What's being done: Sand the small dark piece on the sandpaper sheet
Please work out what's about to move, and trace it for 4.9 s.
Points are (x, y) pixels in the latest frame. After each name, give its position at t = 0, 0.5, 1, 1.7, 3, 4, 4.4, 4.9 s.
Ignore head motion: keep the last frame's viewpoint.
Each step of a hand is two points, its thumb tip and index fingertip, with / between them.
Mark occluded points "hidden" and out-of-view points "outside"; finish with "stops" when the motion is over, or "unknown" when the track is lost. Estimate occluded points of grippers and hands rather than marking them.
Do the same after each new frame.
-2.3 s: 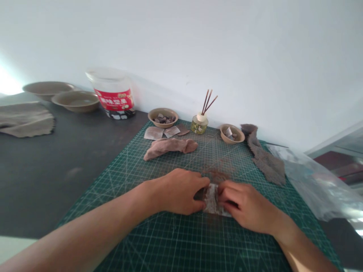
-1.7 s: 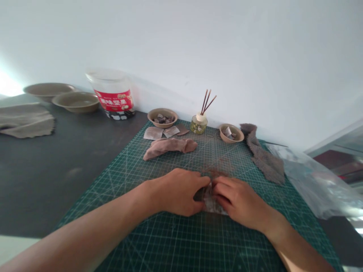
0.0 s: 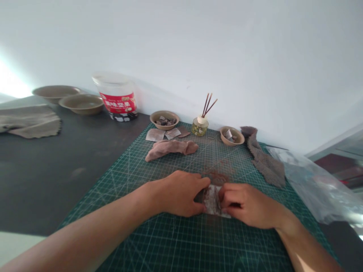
small dark piece: (220, 201) (211, 193) (221, 199) (214, 207) (215, 185) (215, 187) (216, 192) (212, 193)
right hand: (219, 205)/(222, 211) (219, 197)/(218, 203) (219, 201)/(221, 207) (219, 203)/(219, 210) (220, 193)/(218, 199) (219, 194)/(215, 197) (218, 199)/(214, 203) (220, 197)/(217, 201)

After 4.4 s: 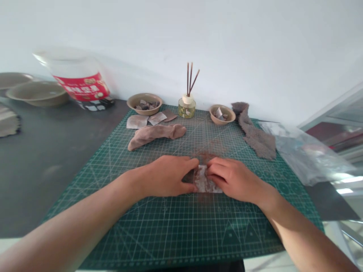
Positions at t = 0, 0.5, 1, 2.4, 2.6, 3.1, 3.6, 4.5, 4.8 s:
small dark piece: (206, 173) (203, 174) (211, 174) (206, 183) (212, 168) (204, 182) (211, 175) (210, 166) (210, 167)

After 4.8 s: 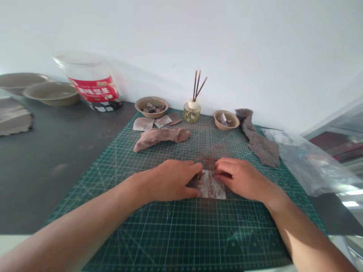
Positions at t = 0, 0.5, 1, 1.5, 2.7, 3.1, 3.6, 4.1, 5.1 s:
small dark piece: (214, 172) (203, 181) (216, 182) (225, 157) hidden (221, 163) (240, 156) outside (274, 200)
left hand: (199, 195)/(197, 181) (198, 195)/(196, 181) (199, 195)/(196, 181) (211, 171)/(211, 166) (218, 173)/(217, 161) (216, 170)/(216, 158) (208, 161)/(206, 150) (209, 160)/(207, 150) unknown
right hand: (213, 181)/(213, 185) (210, 184)/(211, 188) (215, 185)/(217, 190) (230, 160)/(226, 151) unknown

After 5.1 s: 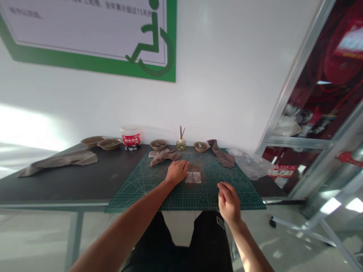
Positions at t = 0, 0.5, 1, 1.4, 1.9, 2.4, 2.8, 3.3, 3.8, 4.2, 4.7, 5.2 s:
small dark piece: (221, 177) (200, 160) (193, 155) (194, 157) (196, 158) (196, 157) (196, 157) (196, 158) (197, 156) hidden hidden hidden
right hand: (222, 193)/(217, 187) (200, 159)/(197, 156) (195, 155)/(195, 154) (197, 158)/(196, 155) (198, 157)/(198, 156) (199, 157)/(198, 155) (198, 157)/(197, 155) (198, 157)/(197, 156) (200, 156)/(198, 155) (197, 175)/(196, 175) (192, 178)/(192, 181) (191, 180)/(192, 183)

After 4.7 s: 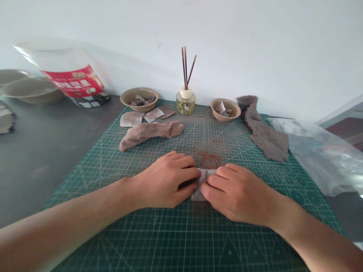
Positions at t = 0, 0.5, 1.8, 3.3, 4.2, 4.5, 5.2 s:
small dark piece: hidden hidden hidden (201, 189) (207, 183) (210, 176) (206, 174)
left hand: (197, 185)/(195, 184) (195, 188)/(193, 185) (195, 189)/(195, 184) (192, 193)/(193, 186) (190, 192)/(191, 182) stops
right hand: (207, 196)/(206, 193) (205, 195)/(205, 197) (208, 192)/(212, 198) (209, 190)/(210, 196) (207, 186)/(211, 194) (211, 183)/(214, 189) (210, 181)/(213, 186)

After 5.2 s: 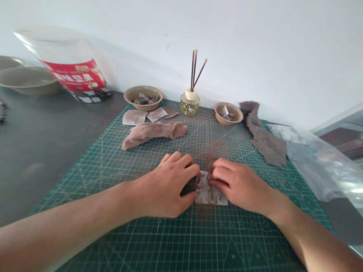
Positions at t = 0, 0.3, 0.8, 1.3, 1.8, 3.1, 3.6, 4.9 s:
small dark piece: (210, 177) (203, 194) (216, 175) (210, 205) (213, 176) (216, 179) (208, 179) (213, 173)
right hand: (214, 184)/(217, 189) (212, 194)/(215, 199) (215, 184)/(219, 190) (216, 200)/(221, 205) (214, 188)/(219, 194) (215, 187)/(219, 193) (213, 187)/(217, 194) (216, 184)/(217, 190)

